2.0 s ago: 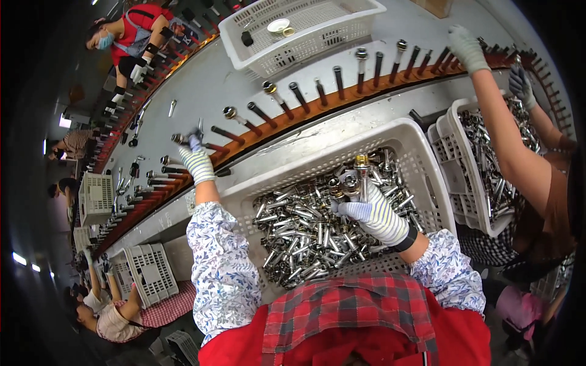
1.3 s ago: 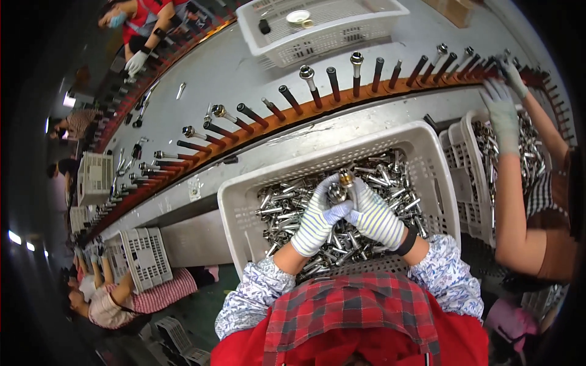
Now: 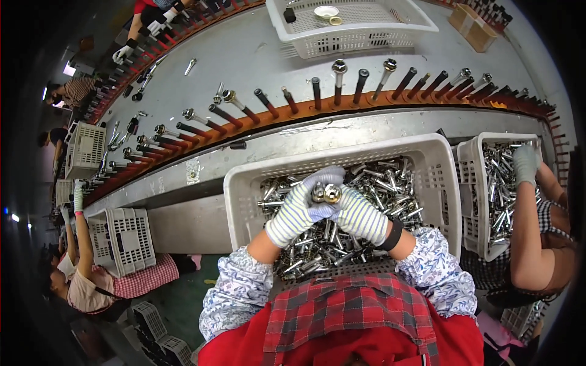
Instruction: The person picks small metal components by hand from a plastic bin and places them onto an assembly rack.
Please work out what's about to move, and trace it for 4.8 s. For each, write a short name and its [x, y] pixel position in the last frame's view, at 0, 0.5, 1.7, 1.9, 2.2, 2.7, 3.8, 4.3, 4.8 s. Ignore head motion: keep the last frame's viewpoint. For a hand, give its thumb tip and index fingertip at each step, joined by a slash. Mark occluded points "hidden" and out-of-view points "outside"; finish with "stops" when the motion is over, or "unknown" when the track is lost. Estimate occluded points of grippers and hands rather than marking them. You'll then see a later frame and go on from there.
gold-headed metal tube: [332, 193] [207, 97] [193, 113] [193, 113] [193, 113] hidden hidden hidden hidden
chrome flanged tube: [319, 193] [205, 110] [213, 99] [200, 110] [178, 116] [199, 114] [199, 114] hidden hidden
chrome flanged tube: hidden [374, 195] [403, 58] [385, 61] [348, 79] [214, 106] stops
chrome flanged tube: hidden hidden hidden hidden hidden hidden [278, 72] [232, 98] [281, 83]
chrome flanged tube: hidden hidden hidden hidden hidden hidden [271, 85] [228, 111] [323, 68]
chrome flanged tube: hidden hidden hidden hidden hidden hidden hidden [369, 217] [414, 198]
left hand: [340, 213]/[340, 181] [218, 102]/[210, 99] [228, 89]/[218, 87] [210, 97]/[201, 97] [193, 104]/[182, 103] [215, 150]/[205, 141] [293, 75]/[290, 64] [247, 105]/[242, 100] [333, 69]/[336, 63]
right hand: [324, 215]/[324, 195] [368, 170]/[358, 167] [385, 66]/[376, 69] [361, 69]/[352, 71] [331, 91]/[331, 88] [361, 218]/[348, 202] [356, 208]/[362, 203] [376, 219]/[364, 206] [400, 194]/[400, 182]

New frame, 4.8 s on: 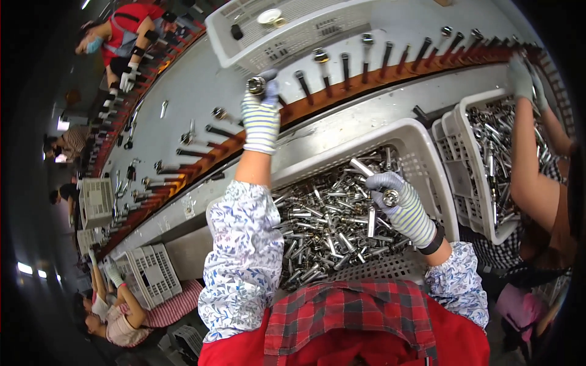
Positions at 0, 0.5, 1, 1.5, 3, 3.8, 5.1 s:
chrome flanged tube: [256, 87] [269, 87] [269, 87] [269, 87] hidden hidden hidden
chrome flanged tube: [363, 168] [383, 145] [366, 190] [280, 156] hidden hidden hidden
chrome flanged tube: [391, 198] [406, 180] [384, 188] [432, 186] [243, 211] [239, 100] hidden
left hand: [273, 81]/[275, 73] [296, 159]/[282, 135] [361, 217]/[361, 190] [297, 152]/[302, 146] [260, 211]/[260, 199] [261, 92]/[265, 85] [258, 113]/[257, 104]
right hand: [374, 195]/[370, 183] [388, 179]/[388, 160] [372, 206]/[368, 185] [395, 190]/[383, 170] [363, 240]/[338, 217] [355, 244]/[340, 222] [366, 225]/[346, 202]

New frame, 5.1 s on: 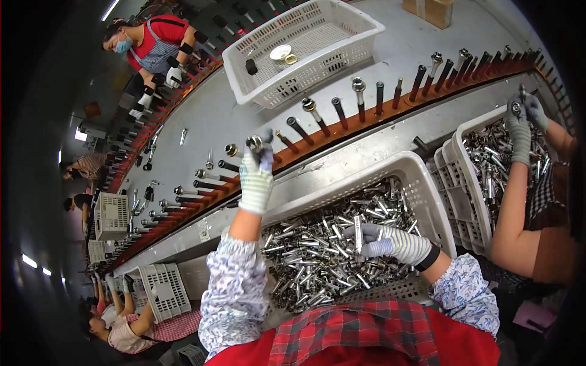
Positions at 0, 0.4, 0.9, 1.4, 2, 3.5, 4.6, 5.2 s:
chrome flanged tube: [255, 145] [204, 178] [204, 178] [204, 178] hidden hidden hidden hidden
chrome flanged tube: [358, 233] [367, 210] [305, 170] [254, 139] [218, 175] hidden hidden hidden
chrome flanged tube: hidden hidden hidden [375, 218] [373, 222] [197, 179] hidden hidden
chrome flanged tube: hidden hidden hidden hidden hidden [370, 213] [181, 190] [164, 194]
chrome flanged tube: hidden hidden hidden hidden hidden [372, 234] [179, 200] [165, 202]
chrome flanged tube: hidden hidden hidden hidden hidden [386, 231] [330, 238] [325, 233]
left hand: [268, 151]/[268, 142] [250, 165]/[230, 157] [318, 167]/[321, 156] [272, 155]/[262, 143] [374, 240]/[372, 221] [207, 177]/[196, 174] [190, 182]/[191, 176] [171, 191]/[171, 189]
right hand: [362, 252]/[346, 232] [368, 229]/[354, 212] [369, 248]/[349, 233] [386, 211]/[366, 195] [378, 233]/[366, 204] [381, 214]/[366, 192] [343, 238]/[338, 222] [343, 235]/[337, 221]

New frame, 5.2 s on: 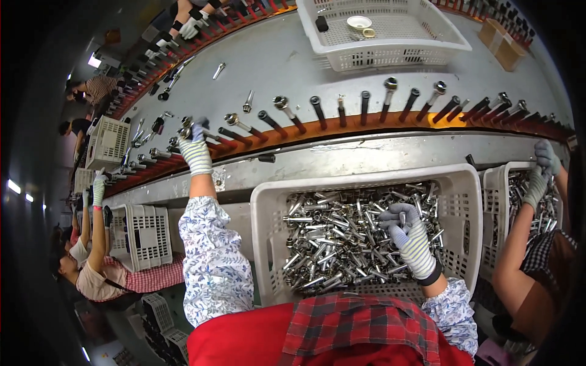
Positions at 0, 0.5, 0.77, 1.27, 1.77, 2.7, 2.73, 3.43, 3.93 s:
chrome flanged tube: [188, 123] [179, 149] hidden hidden hidden hidden hidden hidden hidden
chrome flanged tube: [185, 134] [197, 169] [249, 109] [201, 132] [178, 152] hidden hidden hidden hidden
chrome flanged tube: [403, 220] [404, 222] [400, 219] [404, 229] [384, 267] [370, 123] [354, 108] [238, 125] [248, 119]
left hand: [195, 123]/[194, 121] [217, 150]/[218, 140] [255, 109]/[257, 103] [211, 123]/[213, 120] [371, 250]/[387, 240] [216, 153]/[208, 143] [222, 158]/[213, 146] [314, 204]/[313, 204] [322, 115]/[318, 100]
right hand: [393, 225]/[392, 209] [395, 223]/[394, 211] [391, 222]/[387, 213] [395, 217]/[389, 208] [388, 227]/[374, 218] [351, 140]/[349, 137] [337, 121]/[338, 120] [260, 145]/[259, 137] [346, 242]/[339, 210]

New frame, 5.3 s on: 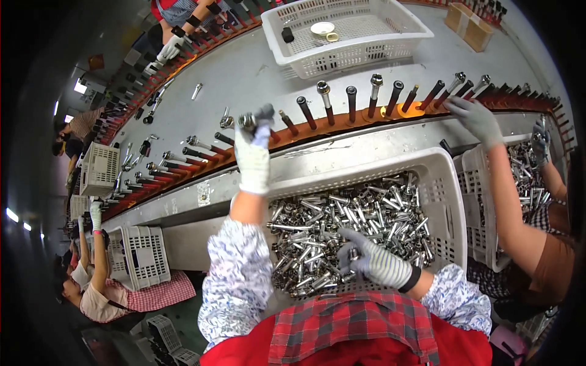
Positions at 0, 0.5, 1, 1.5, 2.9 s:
chrome flanged tube: [248, 123] [213, 126] [185, 151] [185, 151] hidden
chrome flanged tube: [353, 254] [375, 200] [311, 85] [252, 121] [176, 158]
left hand: [266, 122]/[262, 112] [225, 126]/[226, 120] [286, 210]/[289, 199] [314, 209]/[310, 211] [251, 130]/[249, 124]
right hand: [350, 268]/[340, 232] [365, 209]/[356, 220] [297, 98]/[299, 99] [254, 131]/[260, 128] [357, 242]/[355, 231]

